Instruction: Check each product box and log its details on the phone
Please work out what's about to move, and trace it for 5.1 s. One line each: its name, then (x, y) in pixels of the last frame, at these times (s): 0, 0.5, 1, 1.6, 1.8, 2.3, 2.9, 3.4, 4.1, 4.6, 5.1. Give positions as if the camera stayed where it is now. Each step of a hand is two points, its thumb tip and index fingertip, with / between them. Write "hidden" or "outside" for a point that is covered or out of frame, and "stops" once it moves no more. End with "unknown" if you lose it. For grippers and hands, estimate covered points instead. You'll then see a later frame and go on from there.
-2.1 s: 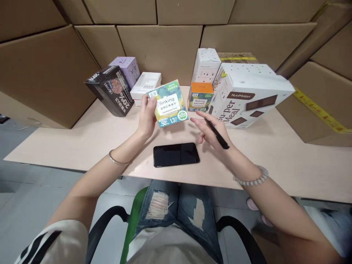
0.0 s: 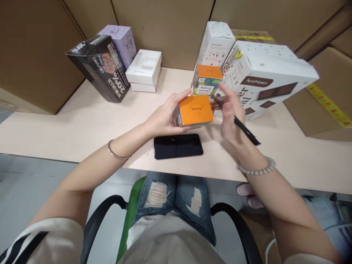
orange and green Binking box: (194, 112) (200, 120) (200, 119) (177, 94) (178, 96) (178, 95) (180, 97) (176, 98) (175, 87) (230, 38) (230, 47)
black pen: (239, 122) (253, 138) (256, 136) (198, 123) (190, 123) (184, 119) stops
black smartphone: (178, 146) (178, 146) (178, 146) (178, 146) (178, 146) (179, 147) (211, 97) (204, 100) (176, 140) (175, 145) (173, 144)
left hand: (192, 132)/(193, 95) (194, 140)/(204, 114) (192, 138)/(207, 113) (170, 113)/(169, 81) (172, 114)/(171, 82) (174, 115)/(171, 83) (177, 114)/(175, 85) (177, 114)/(175, 85) (171, 106)/(161, 76) (203, 57)/(201, 22) (211, 70)/(208, 35)
right hand: (220, 104)/(210, 91) (208, 117)/(216, 121) (207, 121)/(215, 128) (198, 128)/(205, 137) (192, 131)/(199, 130) (187, 157)/(183, 139) (202, 121)/(224, 89) (194, 124)/(217, 90) (183, 151)/(175, 127) (182, 155)/(171, 134) (179, 157)/(172, 134)

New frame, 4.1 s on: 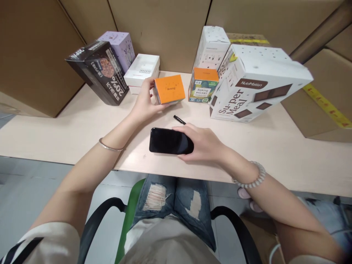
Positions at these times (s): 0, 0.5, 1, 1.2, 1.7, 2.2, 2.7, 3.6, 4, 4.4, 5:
orange and green Binking box: (168, 90) (217, 46) (220, 52) (223, 48) (217, 50) stops
black pen: (181, 121) (181, 121) (181, 121) (181, 121) (186, 126) (198, 106) (284, 91) (222, 108) (227, 102) (207, 116) (210, 117)
black smartphone: (172, 142) (173, 146) (173, 146) (173, 146) (171, 149) stops
white power bank box: (142, 70) (142, 70) (142, 70) (142, 70) (144, 67) (149, 65) (219, 79) (169, 103) (177, 85) (179, 95) (177, 89)
left hand: (168, 108)/(158, 79) (199, 60)/(196, 26) (208, 72)/(204, 39) (210, 67)/(205, 46) (156, 74)/(140, 68) (158, 83)/(141, 67) (178, 125)/(174, 96) (153, 81)/(151, 75) (156, 86)/(149, 72) (159, 90)/(155, 70) (160, 86)/(160, 75)
right hand: (180, 152)/(172, 129) (179, 157)/(168, 136) (176, 159)/(169, 136) (174, 160)/(169, 137) (187, 129)/(191, 124) (201, 113)/(198, 110) (291, 79)/(237, 93) (195, 116)/(196, 110) (201, 110)/(202, 111) (185, 127)/(189, 122) (188, 123)/(198, 122)

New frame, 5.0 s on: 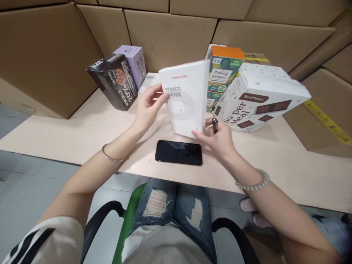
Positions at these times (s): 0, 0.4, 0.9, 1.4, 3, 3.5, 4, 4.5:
black pen: (215, 126) (186, 156) (194, 163) (193, 165) (217, 148) (233, 135) (192, 156) (270, 154)
white power bank box: (186, 99) (177, 109) (181, 109) (183, 110) (196, 105) (201, 106) (179, 105) (179, 103)
left hand: (170, 96)/(170, 85) (181, 120)/(189, 109) (165, 108)/(187, 101) (166, 112)/(190, 106) (158, 88)/(178, 89) (170, 95)/(172, 94) (177, 104)/(176, 99) (178, 116)/(181, 109)
right hand: (194, 131)/(203, 130) (176, 150)/(185, 127) (180, 150)/(181, 142) (180, 152)/(180, 146) (201, 134)/(205, 119) (214, 123)/(213, 117) (188, 139)/(183, 137) (249, 134)/(227, 137)

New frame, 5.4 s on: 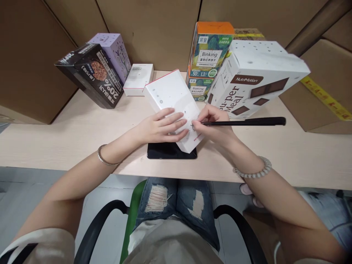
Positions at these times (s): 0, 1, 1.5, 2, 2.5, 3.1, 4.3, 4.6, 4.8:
black pen: (239, 122) (183, 122) (183, 122) (183, 122) (183, 122) (183, 122) (183, 122) stops
black smartphone: (171, 151) (171, 148) (176, 142) (198, 102) (197, 103) (165, 146) (169, 147) stops
white power bank box: (176, 110) (155, 86) (154, 85) (156, 87) (157, 87) (134, 72) (177, 53) (182, 51) (185, 45)
left hand: (177, 136)/(184, 134) (166, 109)/(162, 101) (162, 104)/(156, 94) (166, 108)/(159, 98) (161, 102)/(160, 97) (149, 90)/(132, 76) unknown
right hand: (187, 124)/(200, 125) (178, 159)/(177, 138) (186, 154)/(182, 132) (193, 130)/(204, 93) (191, 132)/(204, 89) (174, 159)/(167, 134) (184, 126)/(194, 127) (183, 128)/(193, 126) (184, 129)/(193, 126)

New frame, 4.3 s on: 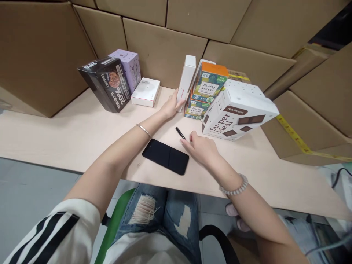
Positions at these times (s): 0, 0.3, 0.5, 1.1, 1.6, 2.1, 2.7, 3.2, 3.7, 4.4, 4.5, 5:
black pen: (183, 136) (184, 137) (183, 137) (186, 134) (193, 127) (214, 131) (226, 130) (221, 129) (210, 130) (194, 131) (186, 133) (225, 145)
white power bank box: (186, 80) (190, 78) (192, 74) stops
white power bank box: (146, 92) (146, 92) (146, 92) (148, 89) (158, 102) (196, 92) (207, 115) (192, 112) (174, 125) (156, 97) (152, 95) (157, 107)
right hand: (182, 139)/(190, 141) (181, 141)/(189, 140) (181, 142)/(189, 140) (187, 139)/(189, 143) (191, 131)/(189, 135) (191, 133)/(187, 122) (202, 129)/(200, 120) (196, 126)/(199, 122) unknown

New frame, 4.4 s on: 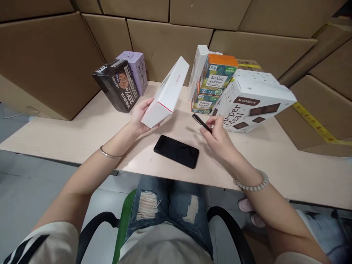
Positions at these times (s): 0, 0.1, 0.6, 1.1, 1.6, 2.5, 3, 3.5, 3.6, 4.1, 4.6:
black pen: (203, 124) (196, 126) (237, 135) (216, 146) (223, 140) (185, 135) stops
black smartphone: (177, 152) (177, 152) (177, 152) (177, 152) (177, 152) (177, 152) (174, 149) (178, 140) (190, 127) (211, 119) (202, 123)
white power bank box: (167, 92) (163, 91) (171, 102) (184, 112) (193, 111) (164, 92) (163, 91) (162, 92) (163, 91) (167, 92) (169, 92)
left hand: (155, 97)/(163, 104) (152, 97)/(160, 101) (156, 106)/(166, 99) (175, 121)/(184, 104) (192, 137)/(194, 121) (165, 110)/(161, 99) (165, 109)/(160, 99) (165, 109)/(160, 92) (166, 110)/(161, 92) (169, 113)/(165, 94) (169, 112)/(165, 94)
right hand: (199, 128)/(204, 124) (197, 130)/(198, 129) (223, 116)/(213, 122) (192, 131)/(200, 131) (194, 122)/(202, 127) (189, 142)/(200, 145) (178, 164)/(178, 144) (183, 154)/(184, 130) (185, 148)/(198, 117) (195, 145)/(222, 117) (188, 146)/(214, 117)

